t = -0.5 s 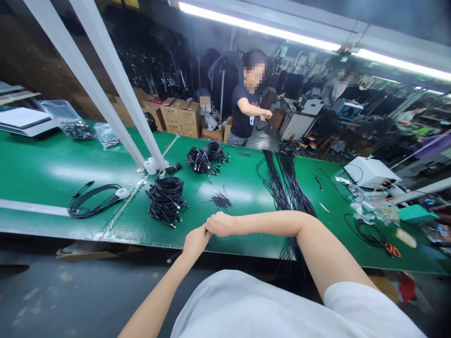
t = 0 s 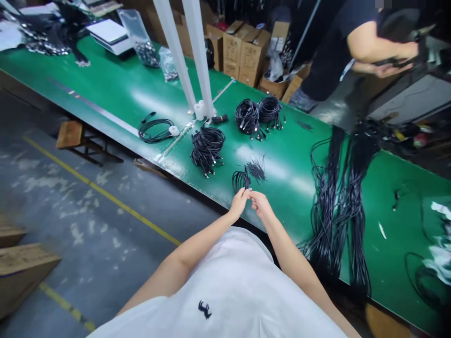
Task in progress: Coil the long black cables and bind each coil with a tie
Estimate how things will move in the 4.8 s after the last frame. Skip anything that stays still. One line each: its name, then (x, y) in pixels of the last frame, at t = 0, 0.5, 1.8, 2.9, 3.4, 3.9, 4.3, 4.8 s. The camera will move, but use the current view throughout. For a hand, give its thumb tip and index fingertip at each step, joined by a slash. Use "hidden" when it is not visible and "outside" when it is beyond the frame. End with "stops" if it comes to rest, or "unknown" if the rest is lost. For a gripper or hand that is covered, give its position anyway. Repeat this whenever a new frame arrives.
black cable with plugs: (241, 180) (227, 123) hidden hidden hidden hidden hidden hidden
black cable with plugs: hidden hidden (297, 245) outside (272, 307) (221, 320) (194, 280) (229, 316)
left hand: (249, 189)/(251, 191) (216, 126)/(221, 126) (248, 231)/(249, 229) (260, 333)/(254, 335) (175, 276)/(170, 282) (195, 320)/(202, 316) (138, 282)/(153, 274) (226, 329)/(229, 332)
right hand: (248, 191)/(246, 199) (254, 174)/(250, 176) (298, 258)/(297, 260) unknown

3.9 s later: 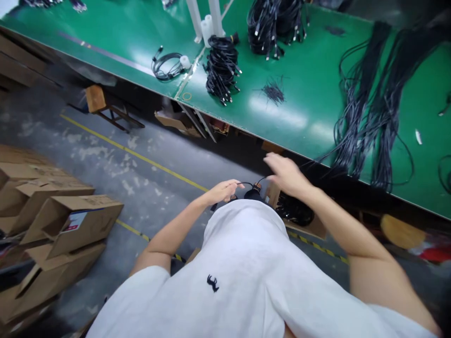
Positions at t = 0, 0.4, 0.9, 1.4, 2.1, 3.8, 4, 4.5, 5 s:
black cable with plugs: (252, 184) (228, 156) (260, 169) (226, 159) (235, 162) (237, 147) (238, 156) (260, 178) (238, 157)
left hand: (233, 181)/(237, 185) (186, 146)/(196, 145) (259, 168)/(261, 176) (210, 139)/(221, 144) (222, 148)/(229, 154) (227, 134)/(231, 138) (245, 145)/(246, 153) (255, 173)/(259, 182) (254, 155)/(255, 160)

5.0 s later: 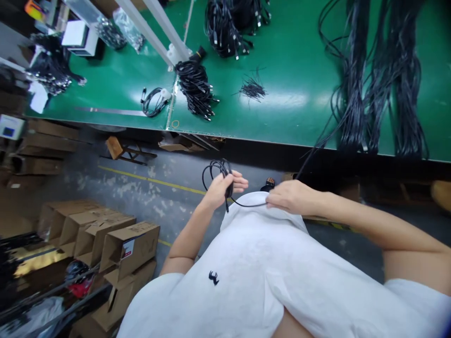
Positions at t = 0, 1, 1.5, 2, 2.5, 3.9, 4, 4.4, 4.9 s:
black cable with plugs: (220, 180) (253, 193) (223, 179) (248, 193) (251, 208) (252, 142) (253, 137) (239, 129) (233, 126)
left hand: (233, 175)/(238, 176) (250, 203)/(254, 209) (221, 169)/(226, 170) (257, 206)/(260, 209) (250, 219)/(245, 222) (246, 142)/(249, 151) (244, 136)/(247, 145) (235, 129)/(239, 137) (227, 125)/(234, 132)
right hand: (267, 207)/(273, 205) (285, 177)/(289, 181) (297, 181)/(297, 180) (264, 198)/(263, 199) (249, 201)/(247, 200) (253, 135)/(249, 138) (262, 122)/(260, 126) (261, 85)/(263, 86) (255, 94)/(256, 95)

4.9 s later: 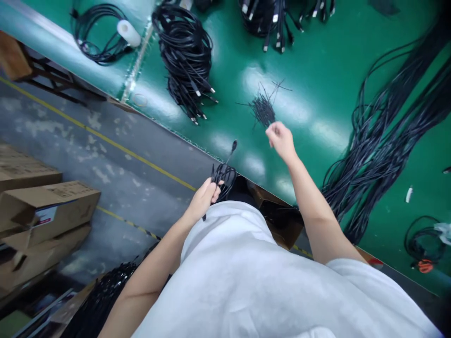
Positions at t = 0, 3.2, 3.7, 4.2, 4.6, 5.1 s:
black cable with plugs: (223, 179) (206, 185) (214, 164) (228, 186) (249, 187) (240, 176)
thin black twist tie: (269, 131) hidden hidden hidden hidden (245, 161)
left hand: (216, 181)/(222, 184) (201, 183)/(204, 167) (215, 183)/(219, 174) (216, 188)/(213, 188) (234, 200)/(226, 188) (241, 164)/(234, 158)

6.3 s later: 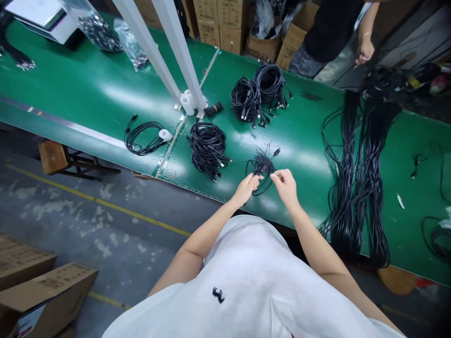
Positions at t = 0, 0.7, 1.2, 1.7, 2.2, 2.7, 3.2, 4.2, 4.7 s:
black cable with plugs: (259, 176) (209, 139) hidden hidden hidden hidden hidden hidden hidden
black cable with plugs: hidden hidden hidden hidden hidden (303, 235) (319, 250) outside outside
left hand: (259, 177)/(263, 180) (204, 135)/(194, 125) (195, 153)/(188, 150) (189, 141)/(188, 143) (192, 177)/(185, 171) (283, 265)/(282, 255) (296, 286)/(297, 278) (297, 319)/(291, 320) (245, 312)/(237, 308)
right hand: (270, 176)/(271, 177) (214, 121)/(214, 123) (214, 151)/(214, 137) (207, 139)/(206, 128) (287, 240)/(286, 245) (298, 246)/(295, 247) (320, 261)/(315, 257) unknown

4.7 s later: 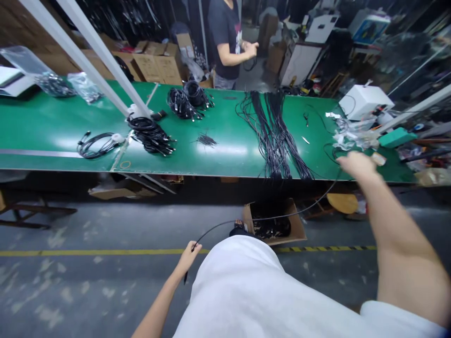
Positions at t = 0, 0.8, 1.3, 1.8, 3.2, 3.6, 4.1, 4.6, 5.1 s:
black cable with plugs: (271, 218) (222, 234) (225, 228) (197, 216) (222, 220) (206, 215) (227, 219) (168, 230) (216, 224)
left hand: (205, 242)/(200, 248) (214, 223)/(218, 218) (218, 222)/(223, 224) (182, 209)/(186, 198) (207, 217)/(214, 225) (212, 206)/(215, 211) (225, 212)/(229, 218) (125, 227)/(129, 219) (220, 224)/(224, 225)
right hand: (332, 143)/(334, 149) (234, 234)/(236, 235) (239, 199)/(238, 201) (265, 209)/(262, 211) (251, 189)/(249, 195) (240, 228)/(242, 229) (260, 182)/(260, 184) (258, 219)/(259, 228) (232, 223)/(233, 227)

